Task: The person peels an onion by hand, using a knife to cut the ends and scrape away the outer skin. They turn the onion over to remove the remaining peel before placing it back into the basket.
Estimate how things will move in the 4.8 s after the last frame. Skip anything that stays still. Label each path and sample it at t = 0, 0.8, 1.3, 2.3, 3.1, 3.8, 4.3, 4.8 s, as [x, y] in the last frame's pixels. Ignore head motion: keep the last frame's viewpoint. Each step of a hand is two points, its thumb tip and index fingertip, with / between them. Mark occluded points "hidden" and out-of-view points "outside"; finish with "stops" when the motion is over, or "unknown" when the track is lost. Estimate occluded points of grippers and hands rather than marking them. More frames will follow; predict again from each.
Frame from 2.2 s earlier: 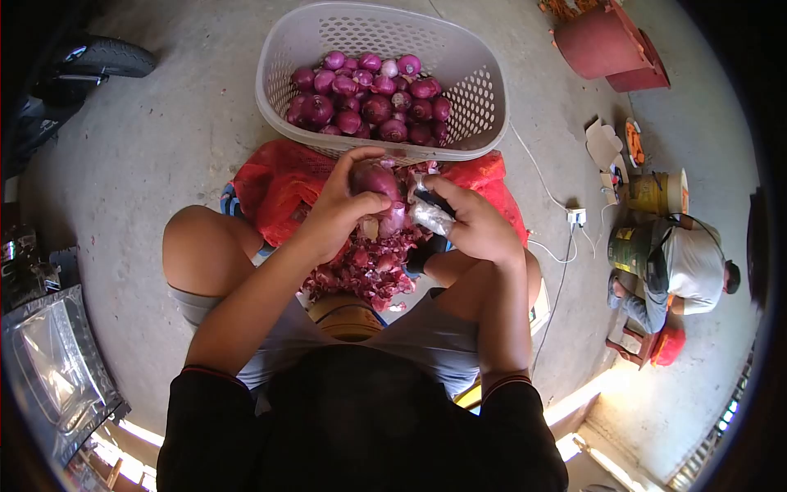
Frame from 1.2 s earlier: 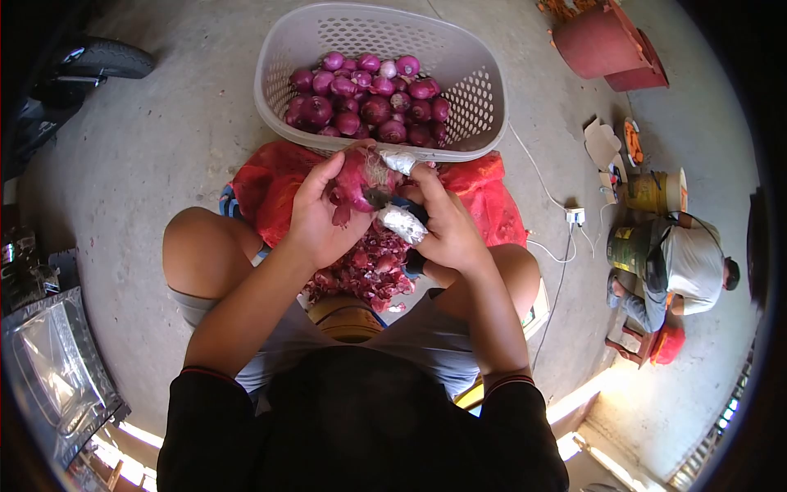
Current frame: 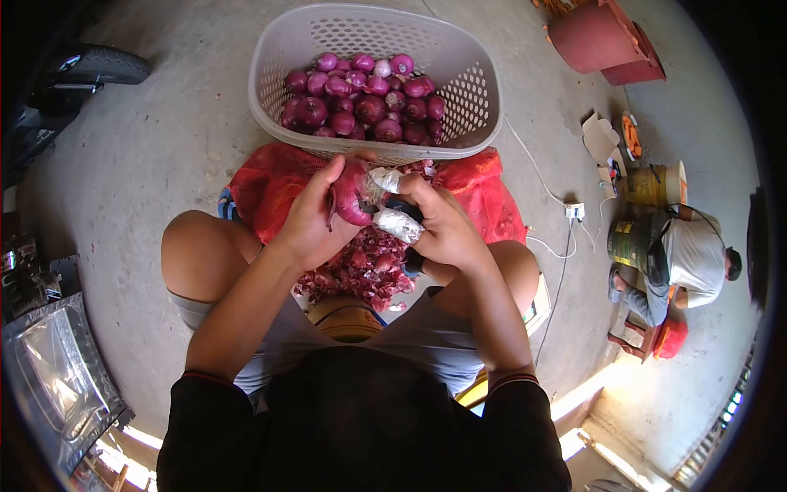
left hand: [332, 156]/[375, 156] [330, 161]/[369, 154] [340, 173]/[371, 141] [364, 216]/[384, 146] [357, 196]/[378, 144] [353, 190]/[370, 135] [362, 177]/[368, 130] [360, 180]/[360, 124]
right hand: [403, 226]/[387, 194] [406, 188]/[400, 163] [426, 227]/[426, 179] [414, 227]/[400, 194] [403, 223]/[405, 165] [395, 208]/[395, 161] [394, 196]/[392, 156] [425, 183]/[422, 142]

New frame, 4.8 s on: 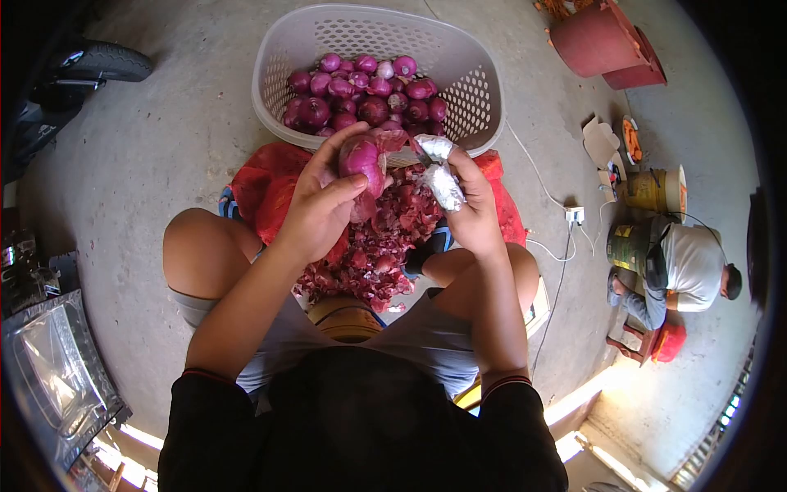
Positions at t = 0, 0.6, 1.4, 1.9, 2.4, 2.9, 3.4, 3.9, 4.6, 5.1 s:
left hand: [364, 180]/[365, 124] [386, 215]/[370, 141] [384, 202]/[368, 122] [386, 204]/[379, 140] [379, 202]/[378, 138] [378, 203]/[379, 137] [376, 205]/[382, 138] [375, 207]/[384, 141] [381, 201]/[375, 136] [380, 216]/[391, 149]
right hand: [428, 184]/[425, 144] [394, 206]/[397, 150] [419, 201]/[426, 144] [420, 209]/[411, 168] [416, 215]/[411, 167] [419, 202]/[413, 166] [419, 210]/[412, 167] [414, 208]/[406, 169] [413, 215]/[415, 160] [417, 202]/[415, 159]

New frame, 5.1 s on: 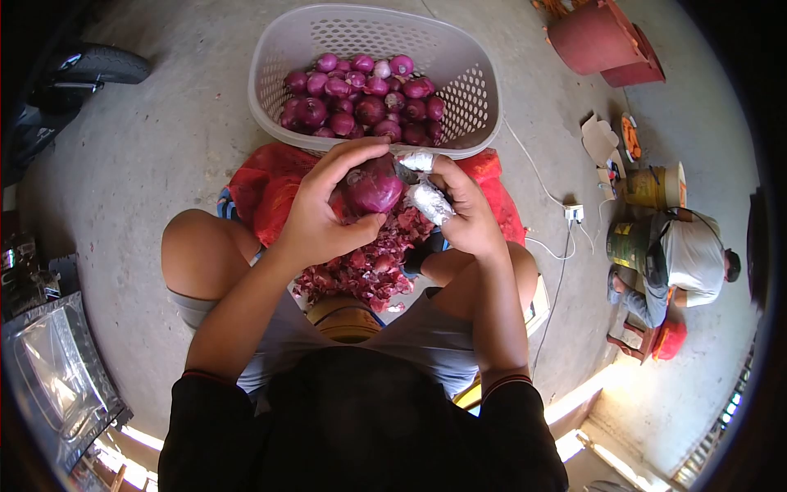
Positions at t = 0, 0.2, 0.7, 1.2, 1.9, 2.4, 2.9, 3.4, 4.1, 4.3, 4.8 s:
left hand: [375, 215]/[386, 148] [372, 212]/[379, 144] [371, 211]/[374, 136] [374, 214]/[376, 142] [375, 222]/[381, 145] [349, 168]/[355, 128] [372, 191]/[342, 124] [381, 207]/[353, 131] [376, 206]/[360, 122] [385, 221]/[378, 132] [375, 207]/[367, 123]
right hand: [414, 201]/[411, 158] [417, 207]/[417, 153] [406, 214]/[403, 165] [404, 210]/[405, 160] [408, 195]/[411, 151] [388, 223]/[404, 170] [394, 211]/[411, 164] [401, 208]/[399, 165] [392, 194]/[392, 155] [405, 188]/[409, 150] [399, 207]/[409, 153]

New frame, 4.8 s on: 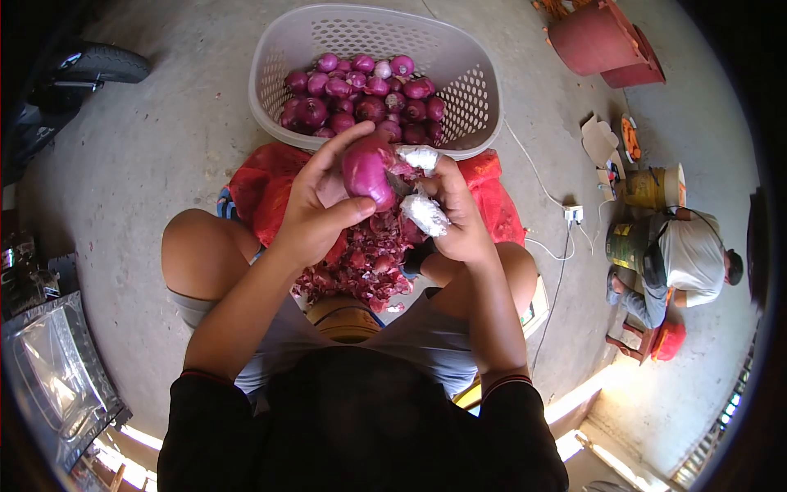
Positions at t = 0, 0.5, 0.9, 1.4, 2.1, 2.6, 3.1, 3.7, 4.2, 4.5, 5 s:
left hand: [376, 208]/[369, 123] [378, 210]/[374, 126] [372, 206]/[373, 129] [375, 215]/[377, 132] [383, 218]/[381, 137] [382, 216]/[379, 136] [384, 216]/[378, 135] [360, 197]/[377, 131] [358, 192]/[376, 129] [364, 208]/[379, 140] [375, 214]/[376, 128]
right hand: [401, 208]/[411, 154] [399, 212]/[406, 161] [396, 204]/[398, 163] [419, 199]/[431, 147] [408, 213]/[409, 162] [408, 214]/[416, 160] [402, 210]/[402, 162] [400, 213]/[419, 157] [395, 206]/[400, 161] [403, 197]/[407, 159] [414, 203]/[418, 160]

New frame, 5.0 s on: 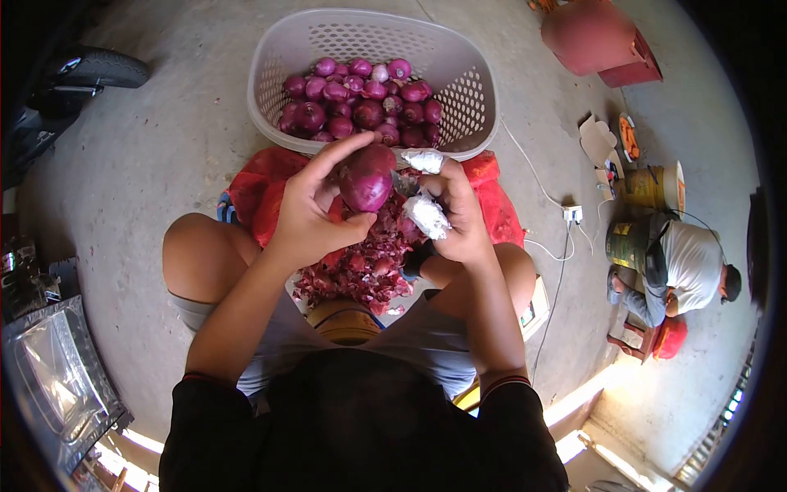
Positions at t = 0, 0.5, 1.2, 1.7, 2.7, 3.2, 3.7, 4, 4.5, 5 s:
left hand: [371, 217]/[371, 133] [367, 204]/[374, 137] [361, 195]/[364, 132] [363, 197]/[361, 131] [366, 209]/[361, 129] [372, 210]/[361, 129] [366, 203]/[372, 135] [361, 198]/[377, 139] [361, 204]/[371, 138] [328, 166]/[359, 139]
right hand: [410, 205]/[414, 164] [406, 219]/[412, 163] [397, 201]/[397, 157] [391, 206]/[398, 155] [402, 197]/[414, 151] [388, 206]/[402, 154] [397, 208]/[411, 152] [396, 208]/[404, 156] [404, 190]/[408, 150] [415, 203]/[404, 176]

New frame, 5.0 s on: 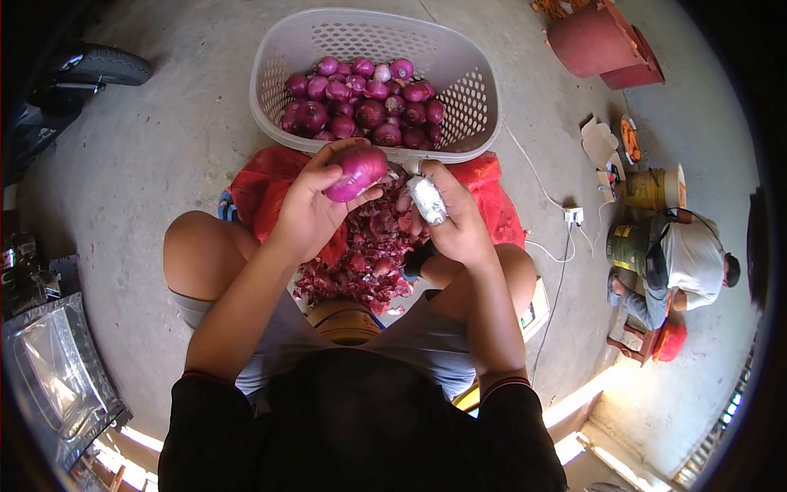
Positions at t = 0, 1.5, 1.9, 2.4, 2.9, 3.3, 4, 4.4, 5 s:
left hand: [330, 164]/[361, 138] [361, 171]/[363, 133] [308, 145]/[345, 123] [290, 145]/[348, 133] [332, 145]/[348, 128] [313, 138]/[357, 128] [296, 131]/[340, 122] [297, 134]/[345, 120] [312, 141]/[364, 128]
right hand: [417, 203]/[406, 176] [424, 199]/[418, 166] [400, 205]/[399, 173] [388, 197]/[382, 180] [402, 188]/[394, 177] [397, 194]/[387, 181] [394, 212]/[389, 171] [389, 211]/[392, 170] [374, 218]/[381, 178]

